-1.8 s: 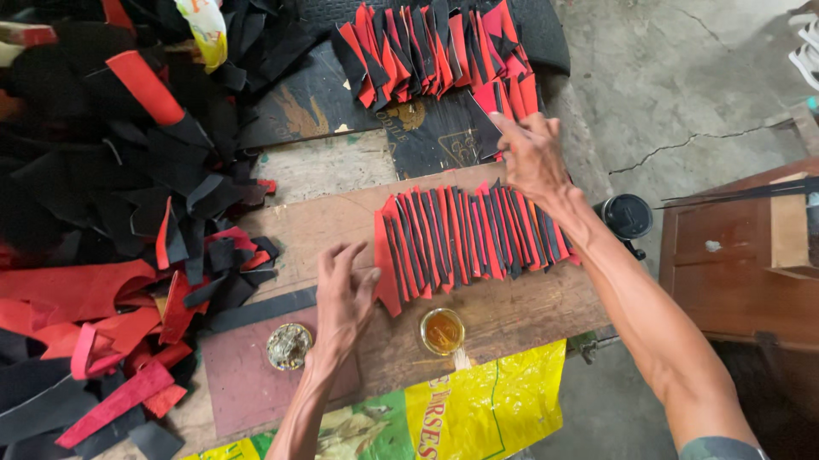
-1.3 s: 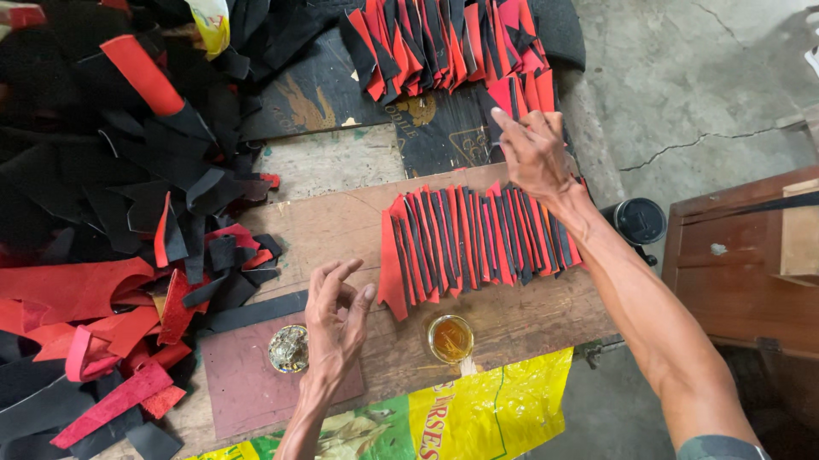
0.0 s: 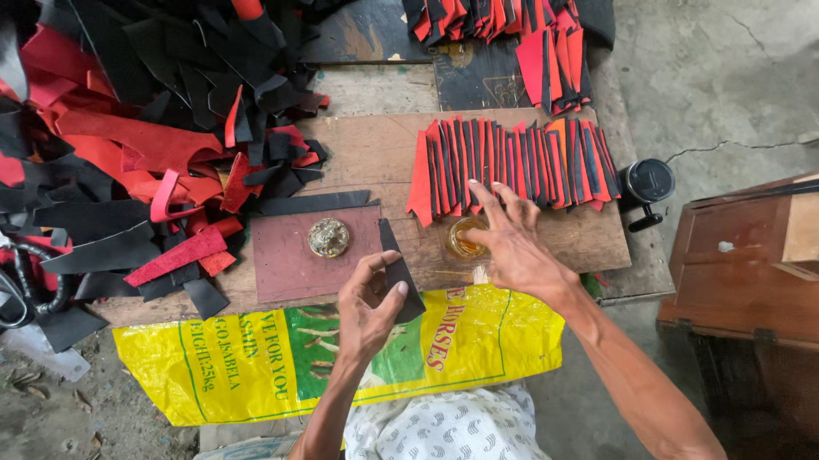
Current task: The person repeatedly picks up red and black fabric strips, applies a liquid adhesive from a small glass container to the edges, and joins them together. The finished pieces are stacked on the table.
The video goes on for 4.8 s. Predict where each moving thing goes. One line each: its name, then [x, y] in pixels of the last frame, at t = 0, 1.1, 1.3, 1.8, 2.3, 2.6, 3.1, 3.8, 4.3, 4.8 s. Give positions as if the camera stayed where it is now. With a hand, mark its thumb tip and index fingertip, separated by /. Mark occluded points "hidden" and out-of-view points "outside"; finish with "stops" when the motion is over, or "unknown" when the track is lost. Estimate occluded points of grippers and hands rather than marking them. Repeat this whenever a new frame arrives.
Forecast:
short black fabric strip: [401, 275] [435, 281] [447, 283] [450, 281] [445, 267] [447, 272] [427, 252] [425, 245] [425, 248] [443, 263]
left hand: [405, 287]/[397, 256] [437, 296]/[434, 244] [450, 302]/[443, 242] [454, 298]/[447, 240] [445, 285]/[436, 227] [450, 290]/[440, 230] [434, 276]/[413, 211] [435, 264]/[405, 202] [433, 267]/[409, 205] [447, 289]/[431, 221]
right hand: [488, 273]/[467, 239] [483, 252]/[472, 231] [467, 262]/[463, 225] [471, 272]/[462, 238] [470, 294]/[459, 261] [469, 294]/[460, 248] [489, 309]/[479, 274] [462, 310]/[454, 269] [480, 311]/[466, 279] [473, 297]/[453, 252]

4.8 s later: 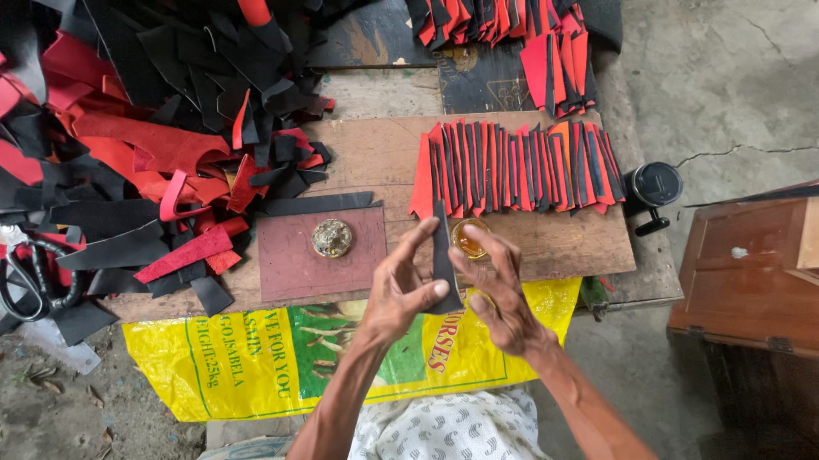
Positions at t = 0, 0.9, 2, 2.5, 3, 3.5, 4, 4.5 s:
short black fabric strip: [443, 262] [423, 179] stops
pinkish-red fabric strip: [534, 69] [534, 69] [534, 69] [538, 51] [484, 147] [431, 192] [420, 223] [435, 252]
left hand: [447, 288]/[433, 221] [417, 194]/[419, 157] [405, 192]/[404, 176] [403, 190]/[400, 172] [471, 161]/[473, 143] [429, 212]/[431, 174] [419, 236]/[416, 203] [437, 265]/[435, 220]
right hand: [473, 296]/[454, 252] [537, 246]/[525, 219] [553, 53]/[574, 2] [548, 35]/outside [500, 184]/[506, 168] [503, 259]/[470, 241] [509, 258]/[483, 246] [505, 243]/[490, 236]

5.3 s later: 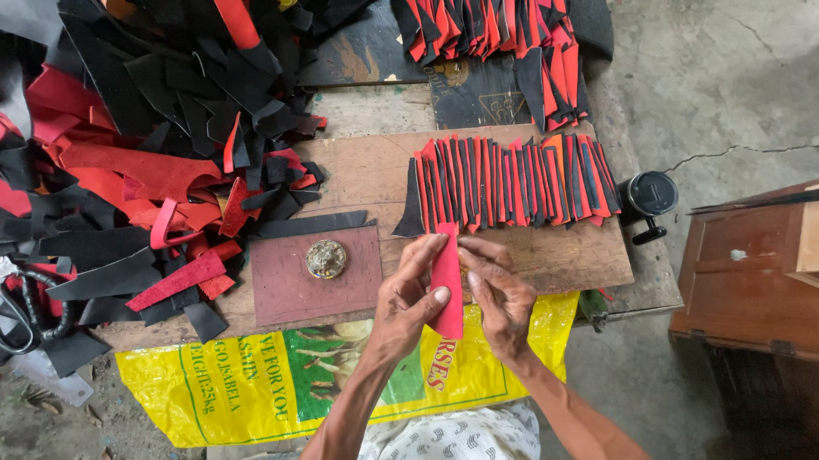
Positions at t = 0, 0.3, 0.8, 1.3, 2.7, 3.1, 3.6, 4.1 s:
pinkish-red fabric strip: [447, 281] [444, 271] [440, 259] [419, 248] [448, 279] [394, 202] [409, 195] [417, 204]
left hand: [450, 293]/[442, 239] [446, 284]/[437, 230] [446, 278]/[423, 218] [439, 274]/[395, 206] [452, 299]/[441, 233] [399, 218]/[389, 178] [411, 213]/[408, 177] [414, 227]/[410, 193]
right hand: [473, 272]/[462, 247] [476, 281]/[458, 265] [476, 290]/[456, 269] [468, 296]/[453, 277] [473, 279]/[461, 229] [537, 267]/[525, 244] [535, 249]/[527, 224] [579, 126]/[588, 90]

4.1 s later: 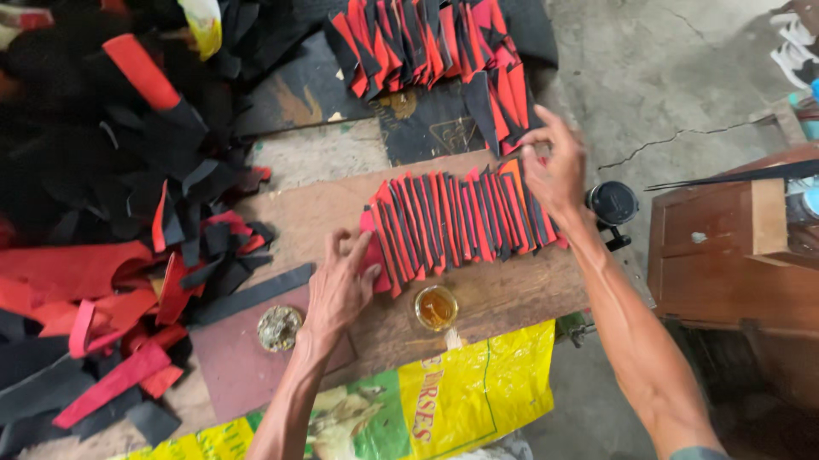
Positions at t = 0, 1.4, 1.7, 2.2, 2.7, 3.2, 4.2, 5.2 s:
pinkish-red fabric strip: [374, 252] [315, 386] stops
long pointed black fabric strip: [480, 109] [409, 251] [372, 298] [361, 329] [368, 328] [375, 331] [413, 369] [399, 345]
left hand: [374, 272]/[365, 235] [419, 288]/[398, 246] [402, 320]/[376, 275] [372, 343]/[362, 302] [371, 337]/[359, 296] [380, 344]/[367, 292] [420, 372]/[406, 307] [409, 355]/[383, 287]
right hand: [532, 147]/[537, 110] [442, 320]/[467, 253] [433, 352]/[438, 322] [460, 331]/[431, 304] [469, 317]/[441, 313] [472, 313]/[450, 308] [436, 327]/[428, 295] [433, 368]/[420, 331]

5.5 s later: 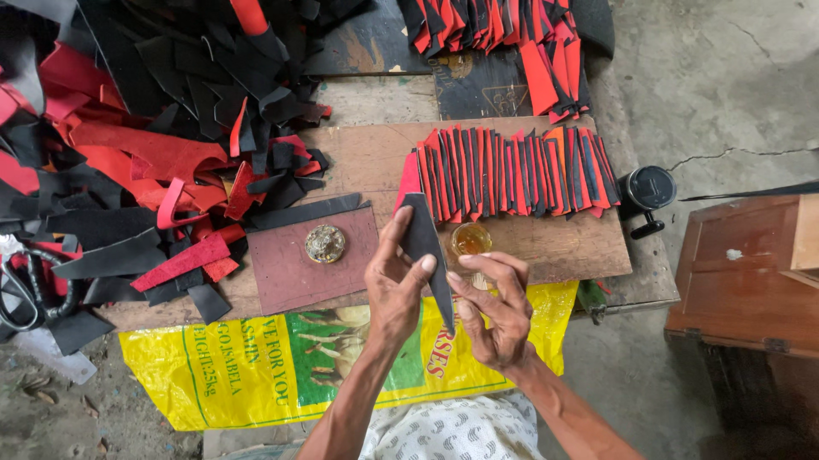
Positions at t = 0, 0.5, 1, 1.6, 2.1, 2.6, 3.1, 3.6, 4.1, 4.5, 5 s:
long pointed black fabric strip: [426, 253] [425, 238] [420, 234] [423, 232] [416, 223] [416, 223] [411, 226] [441, 259] [393, 190] [407, 187] [404, 182]
left hand: [433, 260]/[411, 215] [443, 268]/[422, 219] [444, 274]/[415, 213] [450, 280]/[421, 211] [442, 274]/[407, 201] [446, 271]/[405, 200] [442, 267]/[401, 203] [439, 297]/[437, 240] [397, 211]/[390, 173] [408, 203]/[403, 166] [474, 289]/[458, 224]
right hand: [463, 296]/[452, 270] [464, 286]/[457, 260] [501, 290]/[488, 265] [466, 290]/[455, 262] [471, 304]/[462, 267] [468, 303]/[457, 270] [460, 302]/[460, 274] [479, 261]/[470, 223] [504, 271]/[479, 256] [500, 267]/[479, 254] [500, 265]/[484, 254]

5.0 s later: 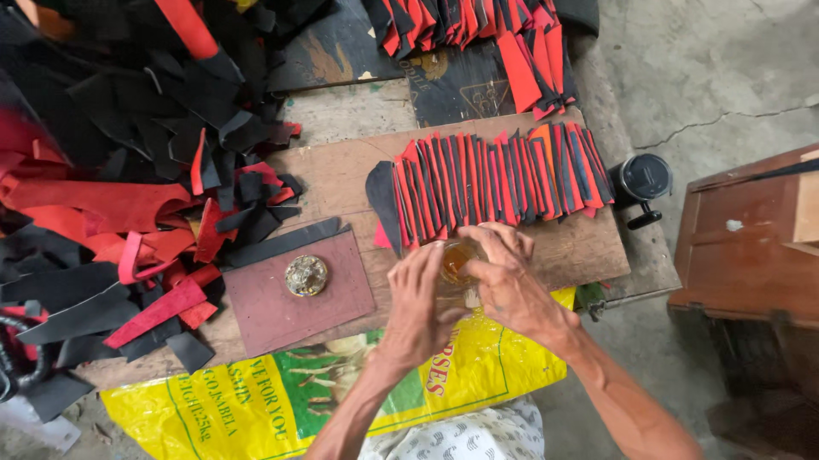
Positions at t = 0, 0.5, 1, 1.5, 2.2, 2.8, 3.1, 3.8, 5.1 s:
long orange-red fabric strip: [518, 72] [518, 72] [518, 72] [437, 214] [445, 311] [437, 304] [442, 314] [434, 299] [394, 286]
left hand: [461, 312]/[437, 248] [464, 294]/[442, 238] [461, 293]/[442, 238] [424, 286]/[441, 250] [448, 321]/[436, 265] [443, 314]/[423, 255] [450, 324]/[434, 263] [441, 308]/[423, 250] [399, 305]/[392, 268]
right hand: [486, 286]/[468, 276] [552, 126]/[550, 116] [529, 99]/[551, 58] [497, 250]/[512, 188] [467, 286]/[463, 254] [464, 305]/[454, 271] [464, 298]/[459, 252] [469, 321]/[453, 274] [484, 284]/[464, 274]

